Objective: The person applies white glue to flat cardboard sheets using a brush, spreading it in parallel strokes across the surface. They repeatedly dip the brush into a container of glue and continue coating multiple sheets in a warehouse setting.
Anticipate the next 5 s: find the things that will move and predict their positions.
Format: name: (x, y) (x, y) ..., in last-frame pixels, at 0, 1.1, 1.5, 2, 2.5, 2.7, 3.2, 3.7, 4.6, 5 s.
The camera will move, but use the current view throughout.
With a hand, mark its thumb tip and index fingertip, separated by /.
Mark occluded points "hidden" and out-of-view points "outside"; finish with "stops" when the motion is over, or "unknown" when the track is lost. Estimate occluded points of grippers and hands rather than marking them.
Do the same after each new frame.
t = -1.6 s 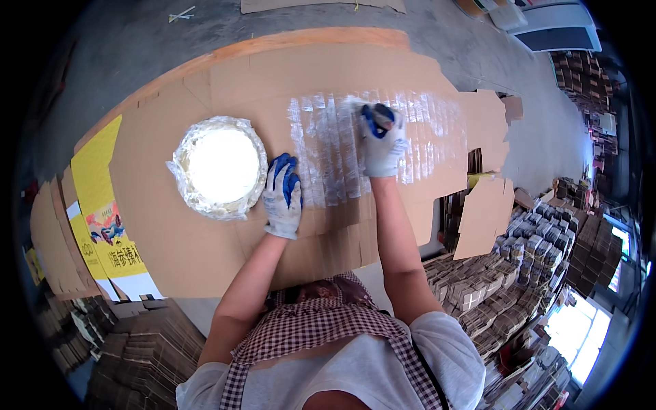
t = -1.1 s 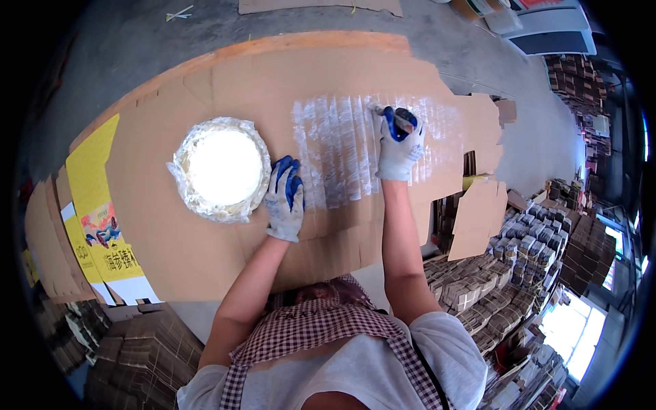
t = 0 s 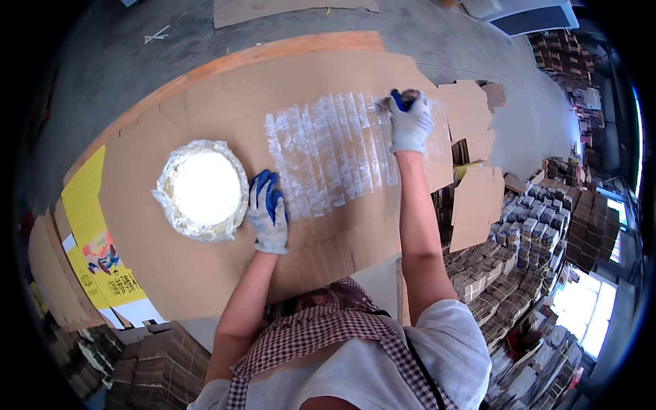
glue brush with red-tipped handle: (402, 99) (409, 121) (414, 115) (397, 107) (401, 92) (388, 95) (398, 154) (439, 154) (436, 188) (435, 184)
left hand: (280, 194)/(274, 176) (275, 193)/(268, 176) (273, 194)/(267, 177) (276, 195)/(266, 178) (273, 195)/(265, 179) (272, 196)/(262, 180) (268, 192)/(260, 175) (276, 191)/(267, 177) (380, 244)/(385, 222) (389, 229)/(396, 211)
right hand: (389, 93)/(406, 94) (396, 122)/(407, 118) (400, 116)/(413, 109) (386, 108)/(399, 100) (389, 94)/(399, 90) (382, 97)/(390, 93) (392, 154)/(402, 149) (436, 155)/(439, 153) (425, 192)/(434, 182) (427, 184)/(437, 177)

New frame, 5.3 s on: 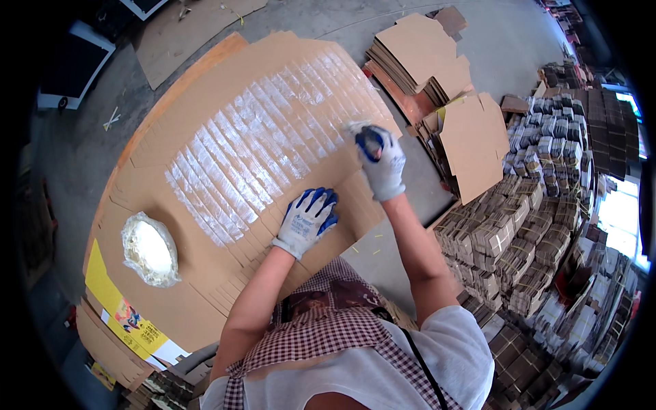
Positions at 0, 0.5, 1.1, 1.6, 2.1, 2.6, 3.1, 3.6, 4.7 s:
glue brush with red-tipped handle: (368, 139) (365, 146) (342, 101) (313, 99) (292, 94) (272, 119) (308, 138) (279, 178) (289, 212)
right hand: (360, 146)/(369, 130) (358, 150)/(366, 134) (329, 108)/(337, 95) (299, 103)/(312, 95) (277, 108)/(286, 89) (260, 130)/(265, 110) (296, 142)/(302, 129) (272, 185)/(269, 170) (297, 226)/(283, 213)

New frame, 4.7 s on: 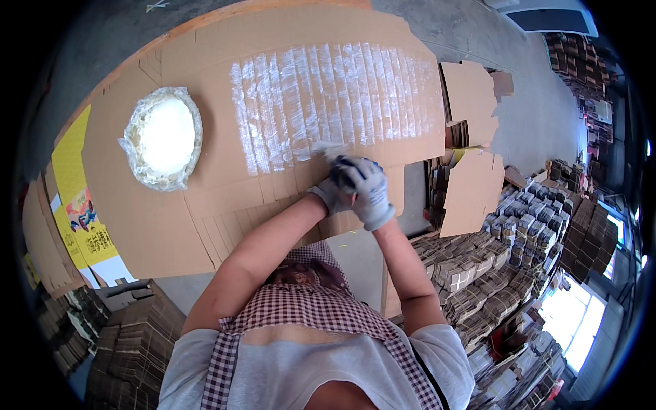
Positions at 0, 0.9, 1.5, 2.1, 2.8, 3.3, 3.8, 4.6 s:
glue brush with red-tipped handle: (341, 168) (393, 154) (410, 143) (429, 104) (415, 55) (376, 46) (346, 46) (301, 38)
left hand: (366, 193)/(378, 180) (368, 191)/(372, 178) (365, 194)/(374, 177) (363, 195)/(372, 177) (367, 196)/(372, 180) (374, 195)/(378, 179) (377, 193)/(380, 179) (382, 191)/(382, 181)
right hand: (340, 185)/(338, 166) (384, 166)/(392, 147) (404, 154)/(412, 141) (420, 108)/(430, 95) (404, 56)/(411, 49) (365, 54)/(374, 38) (336, 54)/(346, 39) (289, 53)/(297, 31)

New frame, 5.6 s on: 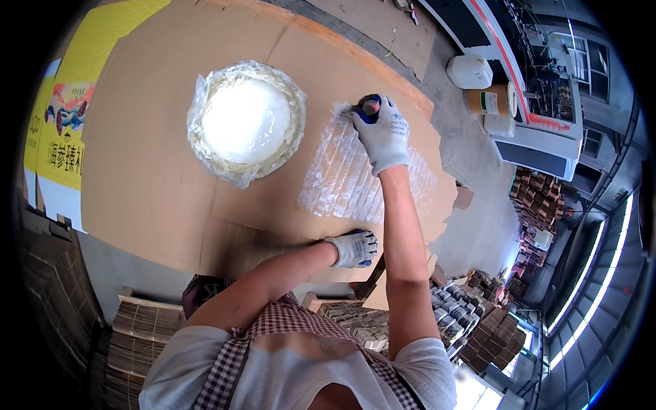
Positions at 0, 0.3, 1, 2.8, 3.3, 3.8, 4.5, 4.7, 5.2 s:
glue brush with red-tipped handle: (366, 108) (369, 121) (366, 181) (372, 181) (382, 163) (398, 145) (354, 219) (341, 222) (347, 223)
left hand: (368, 262)/(367, 252) (369, 261)/(368, 253) (367, 255)/(375, 255) (367, 253)/(373, 252) (361, 255)/(366, 251) (367, 256)/(372, 253) (359, 257)/(366, 251) (355, 258)/(363, 251) (350, 261)/(361, 251)
right hand: (353, 113)/(367, 104) (359, 121)/(372, 119) (349, 178)/(362, 173) (355, 178)/(369, 172) (370, 162)/(383, 155) (383, 139)/(390, 139) (343, 217)/(354, 210) (336, 222)/(349, 212) (333, 226)/(349, 214)

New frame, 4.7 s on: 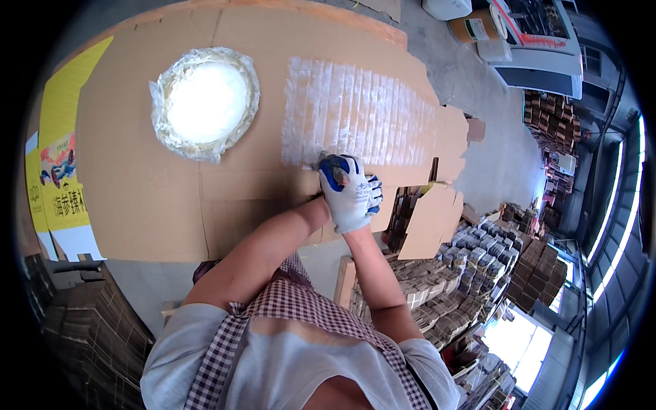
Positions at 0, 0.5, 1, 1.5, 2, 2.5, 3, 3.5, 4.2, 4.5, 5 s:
glue brush with red-tipped handle: (333, 171) (338, 170) (304, 176) (365, 139) (387, 96) (362, 89) (262, 79) (344, 157) (376, 281) (350, 263) (327, 251)
plastic-lined bowl of white glue: (205, 102) (205, 102) (205, 102) (205, 102) (205, 102) (205, 102) (208, 98) (290, 157) (368, 261) (343, 244) (339, 234)
left hand: (367, 208)/(374, 199) (362, 212)/(372, 200) (364, 212)/(376, 196) (370, 206)/(381, 189) (374, 210)/(382, 199) (371, 226)/(379, 215) (130, 105)/(149, 94) (213, 132)/(253, 119) (371, 235)/(368, 241) (354, 223)/(346, 226) (340, 212)/(333, 213)
right hand: (328, 173)/(338, 159) (325, 177)/(337, 160) (311, 199)/(303, 179) (359, 142)/(373, 130) (375, 95)/(385, 94) (376, 91)/(373, 83) (275, 80)/(266, 70) (361, 169)/(354, 152) (379, 282)/(377, 276) (352, 267)/(350, 262) (328, 256)/(326, 251)

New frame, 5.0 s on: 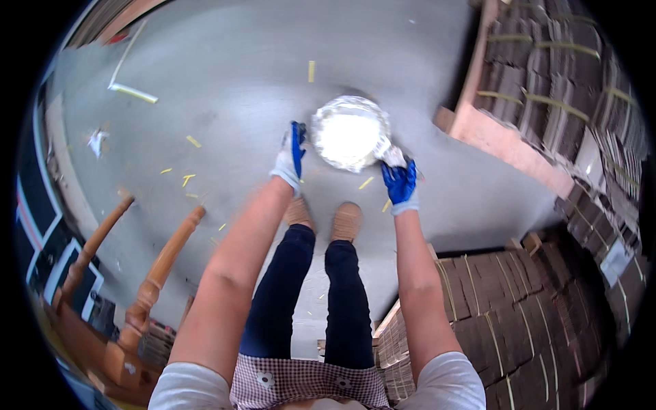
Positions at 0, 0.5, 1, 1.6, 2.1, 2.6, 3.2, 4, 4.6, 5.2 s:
glue brush with red-tipped handle: (398, 162) (380, 187) stops
fanned stack of glue-coated cardboard sheets: (96, 359) (96, 359) (96, 359) (110, 363) (114, 371) (109, 364) (112, 374) (109, 381) (110, 379) (109, 375)
left hand: (296, 122)/(309, 123) (267, 254)/(278, 244) outside (131, 380)/(125, 375) outside/(197, 403) (209, 395)/(211, 383) (202, 396)/(203, 383) (200, 409)/(199, 396) outside (95, 348)/(94, 338)
right hand: (416, 158)/(407, 150) (382, 222)/(373, 222) (216, 385)/(205, 361) (161, 387)/(161, 364) (183, 397)/(188, 381) (178, 379)/(190, 374) (191, 397)/(197, 386) (185, 400)/(177, 384) outside/(183, 400) outside

